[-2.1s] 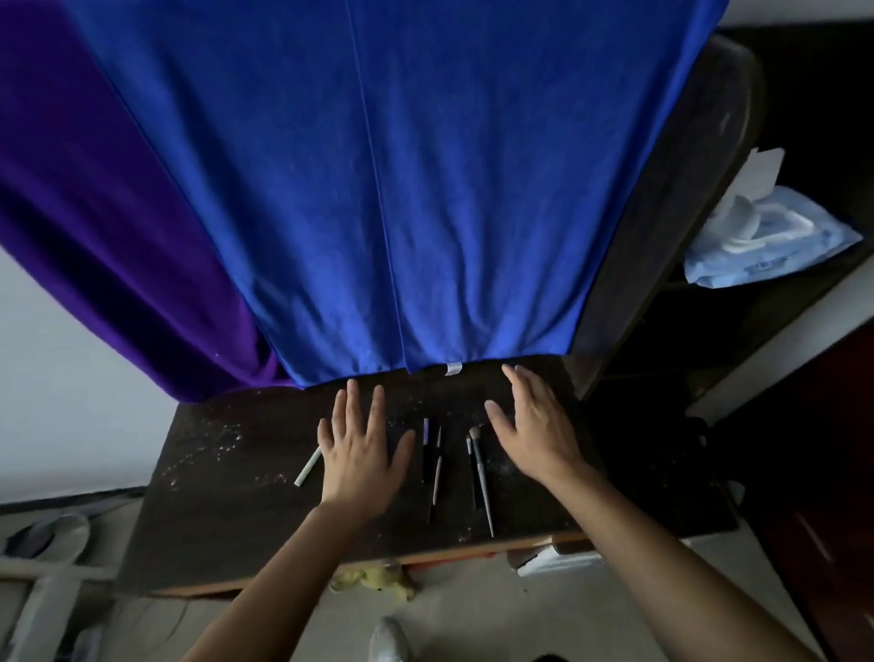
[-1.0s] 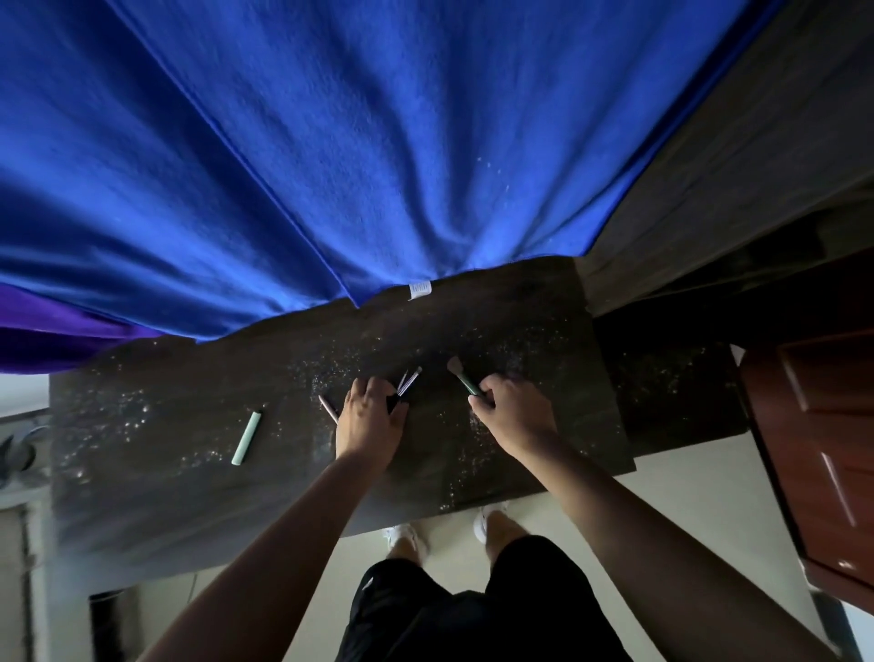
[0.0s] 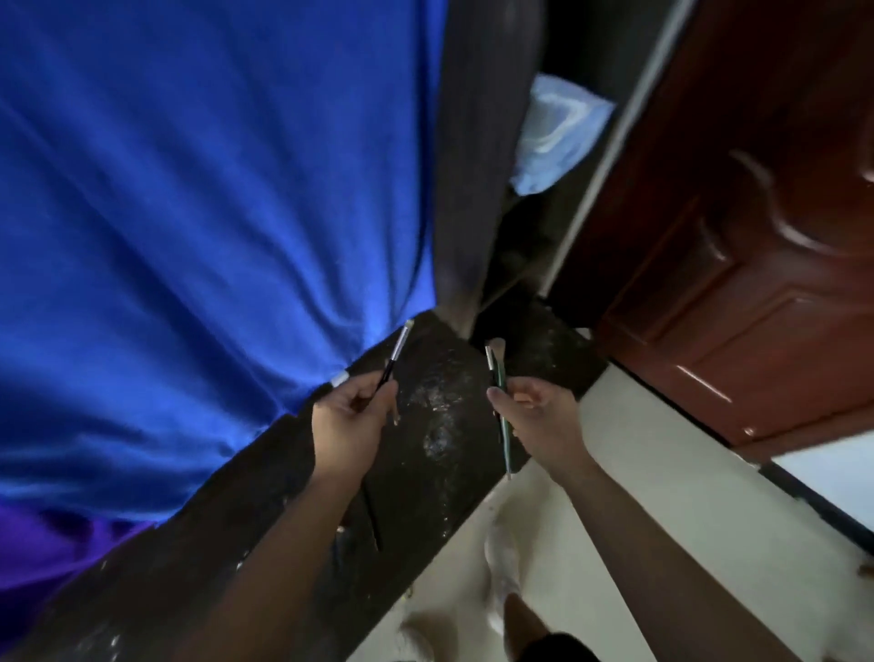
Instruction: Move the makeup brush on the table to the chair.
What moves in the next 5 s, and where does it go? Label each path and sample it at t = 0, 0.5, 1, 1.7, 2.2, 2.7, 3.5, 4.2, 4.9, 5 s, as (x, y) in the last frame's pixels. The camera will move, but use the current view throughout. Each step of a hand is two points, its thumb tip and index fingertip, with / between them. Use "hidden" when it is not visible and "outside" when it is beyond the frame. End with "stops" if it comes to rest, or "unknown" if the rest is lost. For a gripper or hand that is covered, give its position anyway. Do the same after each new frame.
short black makeup brush with silver ferrule: (391, 363) outside outside outside outside outside outside hidden hidden hidden
pair of green and black makeup brushes: (501, 401) outside hidden outside outside outside outside hidden hidden hidden
left hand: (392, 387)/(395, 399) outside outside outside outside outside outside unknown
right hand: (490, 390)/(492, 392) outside outside outside outside outside outside outside (649, 467)/(602, 380) (563, 450)/(519, 372)

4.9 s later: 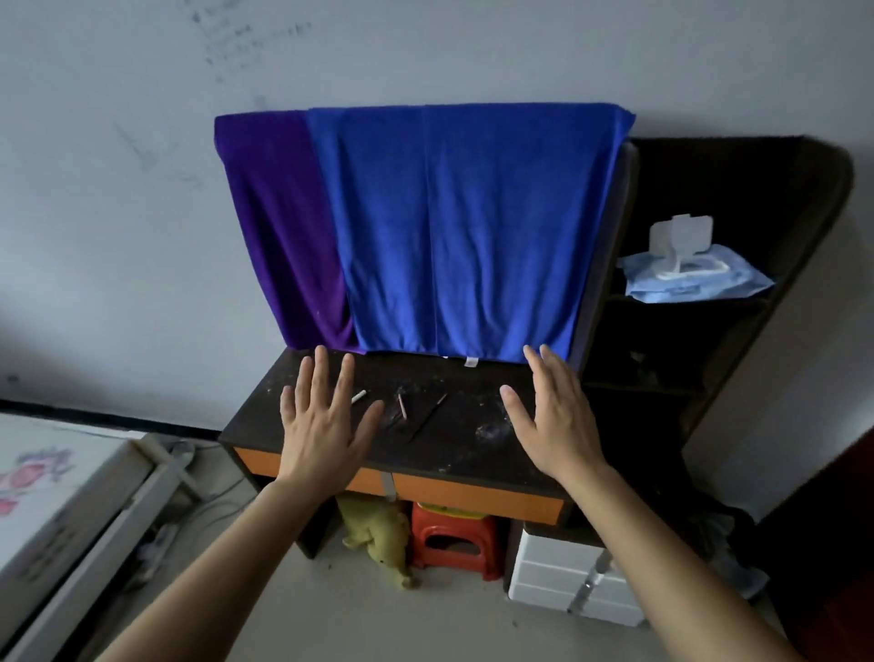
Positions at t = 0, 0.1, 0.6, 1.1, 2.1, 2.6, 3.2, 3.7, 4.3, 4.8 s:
pale green cosmetic stick: (356, 397) (356, 397) (356, 397) (356, 397) (358, 401) (401, 287) (540, 391) hidden hidden hidden
thin black brush and small pink brush: (421, 412) (421, 412) (421, 412) (421, 412) (415, 413) (475, 302) (607, 546) hidden hidden hidden
left hand: (375, 400)/(345, 354) (363, 380)/(333, 338) (353, 359)/(340, 336) (359, 407)/(352, 394) (353, 403)/(355, 401) (400, 292)/(398, 288) (534, 405)/(535, 395) unknown
right hand: (506, 387)/(529, 348) (485, 360)/(505, 328) (426, 356)/(448, 344) (393, 409)/(425, 404) (411, 416)/(416, 417) (469, 305)/(472, 310) (606, 530)/(616, 528) unknown

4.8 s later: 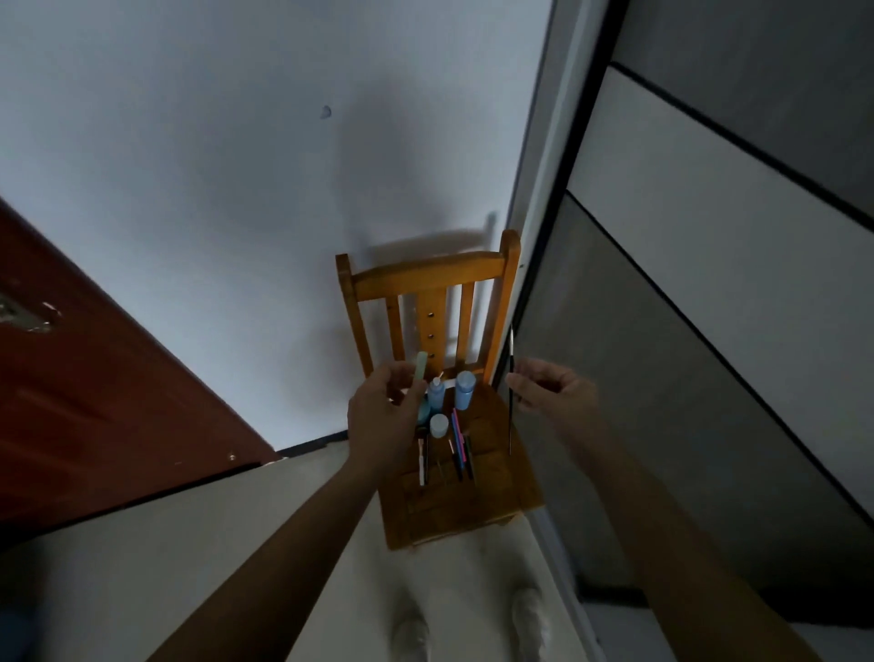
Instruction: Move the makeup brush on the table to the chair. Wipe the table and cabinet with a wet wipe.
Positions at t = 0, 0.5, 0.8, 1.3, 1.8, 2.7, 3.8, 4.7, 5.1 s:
pale green cosmetic stick: (419, 370) (443, 421) (446, 464) (448, 468) (448, 468) hidden hidden hidden hidden
thin black brush and small pink brush: (512, 382) (489, 408) (484, 454) (473, 448) (473, 448) hidden hidden hidden hidden
left hand: (423, 380)/(417, 371) (446, 423)/(442, 422) (449, 465)/(447, 465) (437, 451)/(424, 443) (280, 358)/(221, 329) unknown
right hand: (511, 381)/(511, 369) (484, 406)/(482, 399) (480, 453)/(479, 447) (487, 425)/(489, 420) (399, 293)/(400, 259) unknown

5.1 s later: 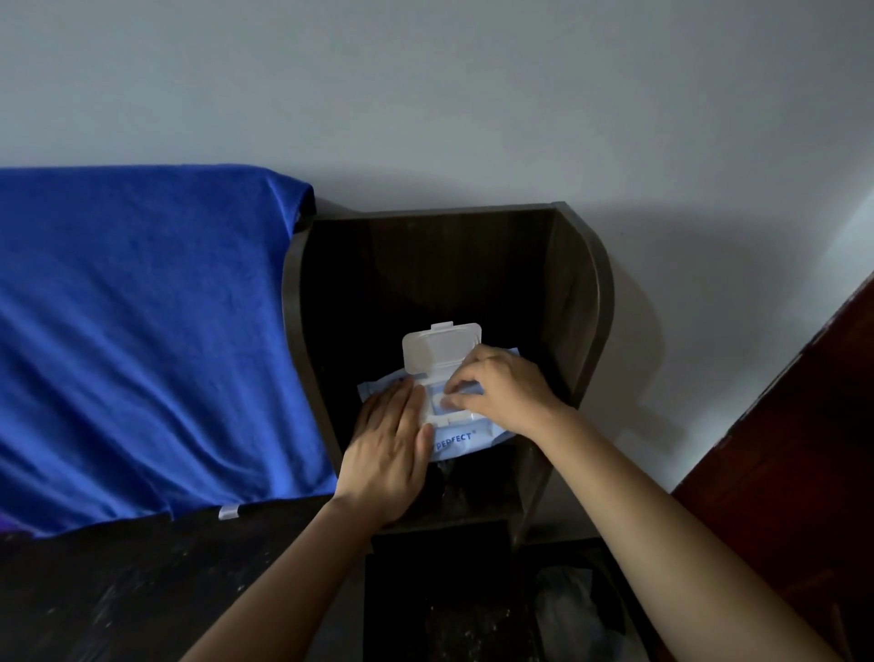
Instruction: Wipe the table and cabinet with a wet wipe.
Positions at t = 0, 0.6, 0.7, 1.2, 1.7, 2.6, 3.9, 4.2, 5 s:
white wet wipe: hidden hidden hidden (452, 393) (454, 384) (457, 366) (370, 539) (221, 640) (275, 643)
left hand: (423, 424)/(414, 394) (425, 423)/(415, 394) (425, 422)/(415, 394) (425, 421)/(416, 384) (431, 416)/(414, 383) (436, 416)/(414, 384) (261, 574)/(245, 533) (153, 628)/(148, 581) (202, 634)/(195, 594)
right hand: (442, 401)/(447, 390) (451, 398)/(454, 392) (451, 393)/(454, 389) (470, 355)/(472, 355) (452, 375)/(454, 378) (474, 328)/(472, 329) (339, 458)/(338, 463) (218, 556)/(219, 556) (257, 648)/(305, 601)

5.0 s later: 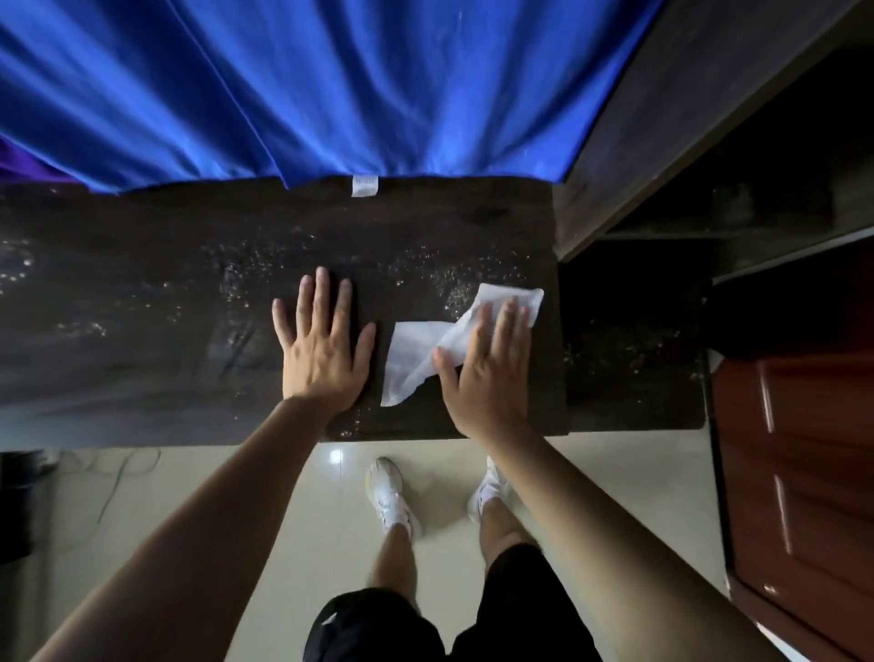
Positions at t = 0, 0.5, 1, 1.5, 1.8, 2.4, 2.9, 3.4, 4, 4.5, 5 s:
white wet wipe: (455, 341) (444, 284) (443, 283) (497, 320) (476, 299) (495, 286) (481, 321) (442, 344) (356, 339) (411, 261) (414, 276)
left hand: (367, 325)/(341, 282) (365, 320)/(335, 280) (368, 321)/(339, 281) (366, 322)/(337, 282) (362, 320)/(334, 280) (364, 321)/(336, 279) (370, 322)/(337, 277) (359, 323)/(328, 281) (237, 362)/(197, 323) (227, 353)/(186, 318) (227, 352)/(188, 317)
right hand: (441, 345)/(488, 304) (471, 271)/(469, 217) (435, 250)/(448, 252) (545, 328)/(600, 309) (436, 297)/(479, 254) (460, 307)/(500, 252) (448, 359)/(461, 299) (414, 382)/(421, 328) (321, 385)/(336, 320) (360, 280)/(394, 228) (374, 304)/(399, 247)

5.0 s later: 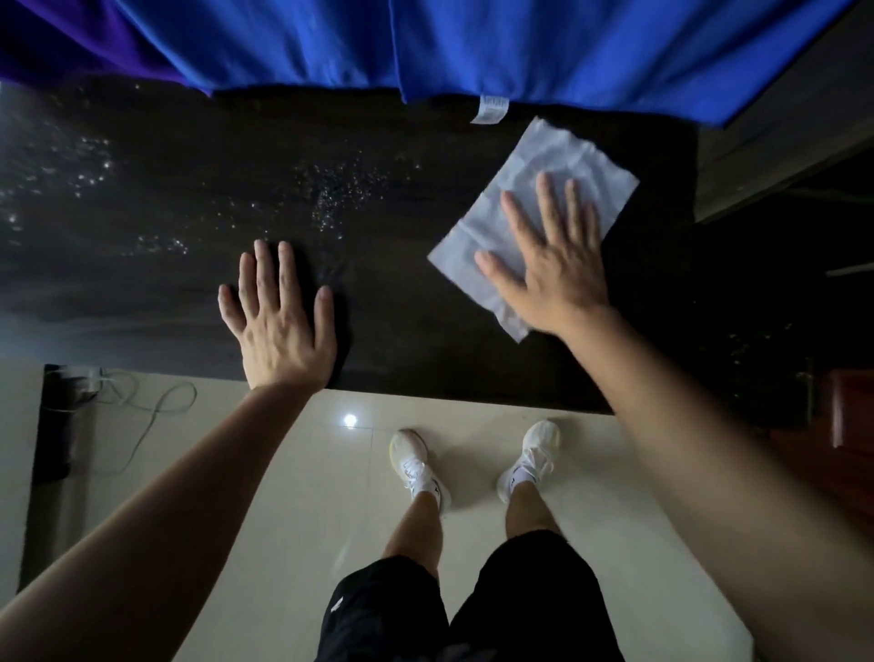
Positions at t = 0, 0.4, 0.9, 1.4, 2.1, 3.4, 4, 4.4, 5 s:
white wet wipe: (533, 225) (435, 250) (506, 278) (482, 210) (328, 170) (303, 270) (111, 172) (66, 145) (262, 200)
left hand: (319, 288)/(279, 245) (316, 288)/(275, 246) (321, 291)/(277, 247) (237, 285)/(201, 229) (209, 271)/(171, 229) (137, 288)/(133, 247) (16, 261)/outside (6, 259)/outside (13, 263)/outside
right hand: (484, 252)/(513, 193) (404, 288)/(411, 226) (453, 300)/(494, 246) (436, 229)/(476, 172) (297, 194)/(305, 128) (265, 302)/(301, 238) (85, 204)/(113, 133) (30, 170)/(58, 101) (217, 210)/(274, 167)

